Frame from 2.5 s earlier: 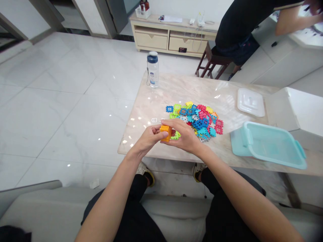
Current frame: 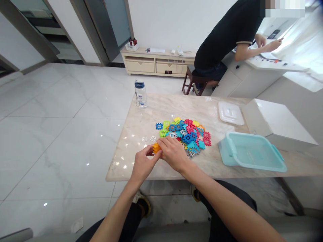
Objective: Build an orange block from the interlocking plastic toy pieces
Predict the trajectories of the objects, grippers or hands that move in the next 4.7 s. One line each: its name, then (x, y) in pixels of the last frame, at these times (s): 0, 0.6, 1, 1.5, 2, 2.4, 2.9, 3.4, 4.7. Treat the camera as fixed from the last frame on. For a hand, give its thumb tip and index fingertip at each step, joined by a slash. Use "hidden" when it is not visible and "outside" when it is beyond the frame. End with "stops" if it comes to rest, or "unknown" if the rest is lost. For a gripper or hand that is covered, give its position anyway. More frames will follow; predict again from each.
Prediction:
stack of orange interlocking pieces: (157, 147) (156, 146) (155, 145) (156, 145) (157, 145) (155, 144) (155, 142) (152, 147) (155, 162)
left hand: (162, 151)/(160, 148) (159, 148)/(158, 147) (158, 147)/(158, 147) (158, 149)/(155, 145) (159, 151)/(156, 147) (158, 149)/(155, 146) (157, 146)/(152, 140) (156, 148)/(151, 146) (160, 161)/(150, 160)
right hand: (158, 152)/(155, 146) (162, 155)/(158, 142) (164, 152)/(159, 142) (158, 151)/(158, 140) (155, 154)/(155, 137) (161, 146)/(157, 137) (158, 146)/(156, 140) (154, 148)/(153, 150) (221, 149)/(216, 147)

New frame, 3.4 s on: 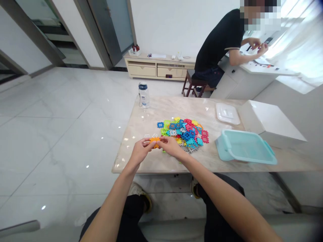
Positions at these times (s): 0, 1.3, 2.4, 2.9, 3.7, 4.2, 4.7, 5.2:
stack of orange interlocking pieces: (155, 142) (158, 157) (155, 158) stops
orange piece with white window: hidden hidden hidden hidden hidden (209, 156) (194, 138) (180, 140)
left hand: (158, 142)/(154, 141) (162, 156)/(152, 155) (152, 164)/(145, 155) (124, 224)/(121, 209) (119, 221)/(119, 207) (124, 223)/(122, 207) (121, 224)/(117, 209) (130, 206)/(125, 196)
right hand: (157, 143)/(155, 145) (216, 143)/(212, 141) (205, 147)/(203, 145) (186, 150)/(185, 147) (183, 144)/(183, 143) (207, 157)/(205, 155) (195, 139)/(195, 142) (183, 144)/(182, 146)

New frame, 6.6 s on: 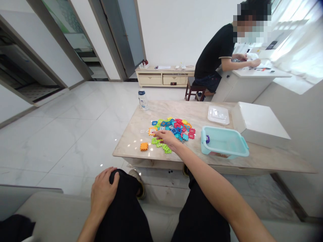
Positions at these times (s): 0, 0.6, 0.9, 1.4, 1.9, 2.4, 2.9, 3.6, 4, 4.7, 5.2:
orange piece with white window: (152, 132) (153, 131) (153, 131) (150, 136) (157, 127) (141, 134) (147, 134) (146, 147) stops
left hand: (117, 173)/(116, 169) (117, 173)/(116, 169) (117, 173)/(116, 169) (130, 160)/(132, 159) (149, 129)/(153, 131) (142, 131)/(144, 134) (150, 135)/(151, 136) (125, 132)/(126, 131) (124, 133)/(125, 133) (126, 132)/(127, 132) (136, 133)/(136, 134)
right hand: (154, 133)/(154, 135) (154, 133)/(155, 136) (155, 134)/(155, 137) (154, 138)/(153, 140) (156, 129)/(159, 132) (143, 136)/(146, 133) (148, 142)/(146, 133) (145, 150)/(145, 144) (144, 151)/(145, 146) (145, 147)/(147, 139) (167, 134)/(166, 135)

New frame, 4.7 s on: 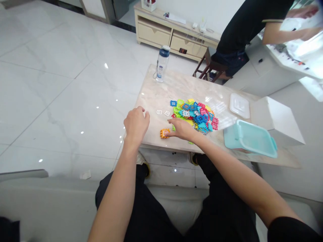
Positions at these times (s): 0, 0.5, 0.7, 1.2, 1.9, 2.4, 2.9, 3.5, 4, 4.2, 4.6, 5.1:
orange piece with white window: hidden hidden hidden hidden hidden (197, 119) (197, 113) (177, 115) (176, 125) (169, 133) (166, 133) (166, 134)
solid orange interlocking piece: hidden hidden hidden hidden hidden hidden (194, 116) (170, 115) (156, 105) (152, 103) stops
left hand: (147, 113)/(146, 112) (159, 115)/(157, 116) (161, 117)/(159, 117) (159, 116)/(157, 117) (163, 120)/(162, 120) (170, 119)/(168, 121) (189, 118)/(184, 115) (178, 117)/(175, 117) (165, 107)/(162, 107) (159, 104)/(158, 105) stops
right hand: (167, 134)/(168, 123) (193, 121)/(189, 120) (190, 124)/(186, 122) (189, 126)/(184, 118) (186, 123)/(183, 116) (200, 121)/(198, 120) (197, 115)/(199, 113) (177, 123)/(177, 110) (175, 130)/(173, 121) (167, 138)/(167, 130) (165, 138)/(165, 132) (164, 139)/(162, 130)

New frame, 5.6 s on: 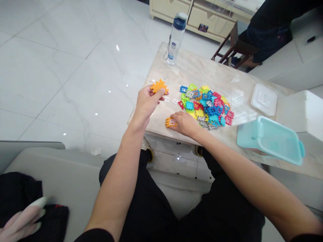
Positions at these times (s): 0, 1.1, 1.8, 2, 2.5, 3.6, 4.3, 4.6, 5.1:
stack of orange interlocking pieces: (169, 124) (169, 124) (169, 124) (169, 124) (169, 124) (168, 124) (194, 111) (210, 120) (210, 126)
solid orange interlocking piece: (159, 87) (160, 91) (180, 111) (185, 112) (178, 119) hidden hidden hidden hidden
left hand: (166, 90)/(165, 90) (164, 97)/(162, 93) (186, 107)/(181, 109) (194, 110)/(187, 112) (161, 90)/(160, 91) (153, 89)/(155, 89) (183, 97)/(177, 88) (212, 135)/(213, 108) (212, 135)/(215, 121)
right hand: (169, 127)/(171, 121) (168, 127)/(170, 122) (177, 116)/(177, 100) (179, 119)/(181, 109) (176, 126)/(179, 118) (169, 125)/(167, 121) (187, 108)/(189, 113) (213, 116)/(206, 122) (213, 123)/(205, 122)

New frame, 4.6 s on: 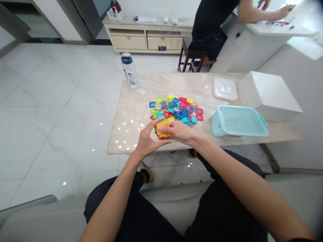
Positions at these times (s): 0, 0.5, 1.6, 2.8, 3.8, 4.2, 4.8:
stack of orange interlocking pieces: (164, 131) (170, 134) (167, 135) (168, 139) (166, 137) (166, 138) (168, 128)
left hand: (172, 142)/(163, 120) (176, 141)/(173, 128) (175, 142)/(173, 127) (176, 144)/(174, 131) (174, 143)/(172, 129) (175, 144)/(172, 129) (169, 141)/(162, 116)
right hand: (157, 129)/(161, 133) (164, 133)/(163, 133) (163, 137)/(162, 137) (161, 138)/(160, 137) (160, 144)/(159, 140) (161, 139)/(159, 140) (161, 138)/(161, 131)

